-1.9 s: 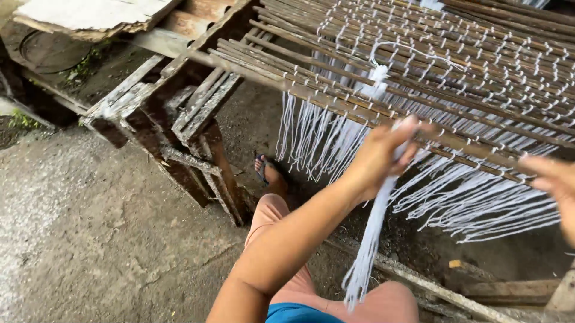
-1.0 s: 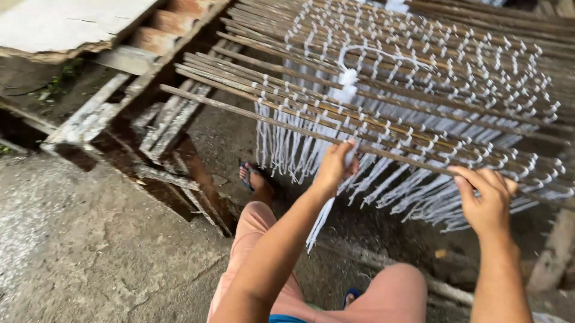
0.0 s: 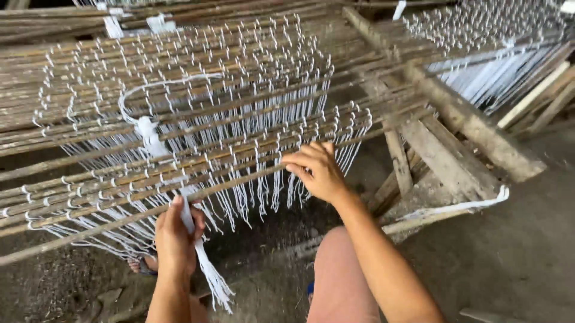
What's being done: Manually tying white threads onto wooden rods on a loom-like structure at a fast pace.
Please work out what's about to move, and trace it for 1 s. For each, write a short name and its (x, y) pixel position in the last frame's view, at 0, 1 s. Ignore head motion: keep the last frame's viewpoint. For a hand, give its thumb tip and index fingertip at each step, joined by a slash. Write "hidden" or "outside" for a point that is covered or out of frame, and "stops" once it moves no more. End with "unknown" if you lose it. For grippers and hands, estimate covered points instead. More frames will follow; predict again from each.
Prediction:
bundle of white threads: (199, 247) (191, 213)

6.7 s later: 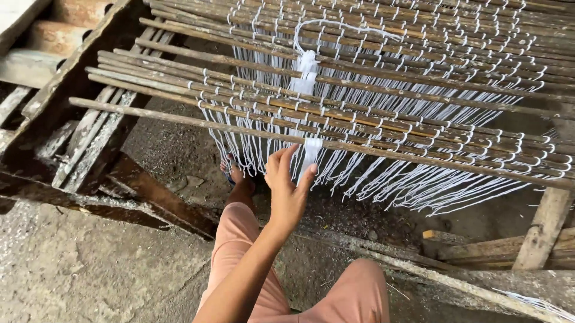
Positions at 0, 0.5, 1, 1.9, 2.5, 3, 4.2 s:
bundle of white threads: (309, 166) (309, 166) (309, 166) (309, 166) (310, 180) (305, 179) (299, 173)
left hand: (315, 167)/(299, 146) (312, 161)/(311, 164) (274, 167)/(265, 161) (309, 172)/(297, 152) (317, 158)/(319, 159) (304, 154)/(310, 158) (296, 155)/(300, 158)

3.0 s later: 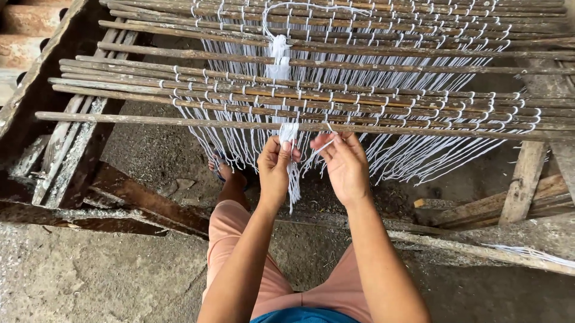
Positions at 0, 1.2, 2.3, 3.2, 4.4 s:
bundle of white threads: (291, 166) (285, 162) (260, 155) (277, 161) (284, 159)
left hand: (287, 142)/(294, 145) (280, 145)/(284, 147) (267, 147)/(278, 151) (269, 150)/(277, 160) (285, 151)/(286, 149)
right hand: (333, 138)/(331, 132) (341, 137)/(337, 134) (517, 152)/(501, 162) (521, 150)/(473, 162) (298, 141)/(298, 138)

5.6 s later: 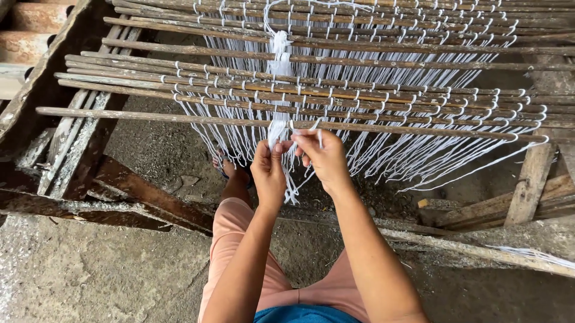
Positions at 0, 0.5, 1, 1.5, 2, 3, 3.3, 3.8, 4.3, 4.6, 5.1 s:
bundle of white threads: (281, 160) (268, 151) (261, 152) (258, 151) (267, 155) (264, 153) (263, 156) stops
left hand: (276, 143)/(283, 147) (267, 143)/(275, 150) (262, 147)/(265, 155) (261, 147)/(262, 158) (267, 150)/(268, 151) (260, 147)/(266, 147) (258, 144)/(267, 150) (260, 144)/(268, 151) (264, 144)/(271, 142) stops
right hand: (298, 139)/(299, 134) (315, 131)/(315, 131) (405, 138)/(390, 145) (469, 142)/(433, 154) (326, 227)/(328, 231) (290, 133)/(288, 133) (343, 134)/(335, 142) (401, 144)/(371, 155) (296, 222)/(296, 227) (269, 134)/(269, 131) (273, 138)/(274, 135)

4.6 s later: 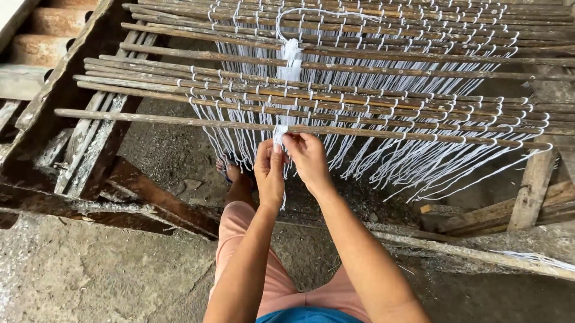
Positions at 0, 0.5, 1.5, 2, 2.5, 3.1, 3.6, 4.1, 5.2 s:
bundle of white threads: (279, 161) (282, 160) (275, 158) (275, 159) (279, 163) (278, 158) (278, 159) (269, 163) (237, 158)
left hand: (277, 146)/(284, 141) (277, 144)/(285, 144) (274, 145)/(282, 147) (275, 146)/(281, 152) (274, 142)/(283, 147) (274, 142)/(281, 143) (275, 140)/(285, 148) (269, 141)/(280, 149) (222, 139)/(233, 145)
right hand: (283, 138)/(283, 135) (287, 142)/(288, 139) (349, 139)/(331, 140) (341, 158)/(318, 166) (290, 209)/(289, 212) (303, 132)/(300, 137) (282, 139)/(284, 133) (311, 135)/(292, 141) (281, 226)/(284, 230)

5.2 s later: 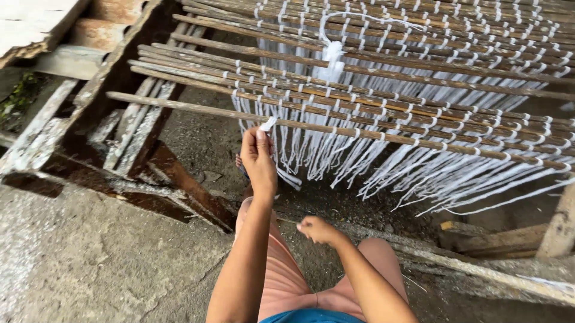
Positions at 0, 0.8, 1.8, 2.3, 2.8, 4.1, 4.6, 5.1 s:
bundle of white threads: (271, 153) (268, 149) (267, 150) (262, 153) (266, 157) (232, 155) stops
left hand: (259, 133)/(269, 140) (266, 142)/(273, 143) (266, 152)/(270, 152) (259, 153)/(264, 153) (266, 165)/(267, 160) (241, 154)/(243, 157) (238, 155)/(244, 148) (233, 153)/(249, 151)
right hand: (299, 226)/(302, 230) (277, 134)/(276, 133) (279, 143)/(278, 137) (293, 139)/(291, 140) (269, 164)/(267, 158) (266, 153)/(266, 136) (277, 134)/(265, 133) (309, 136)/(285, 149)

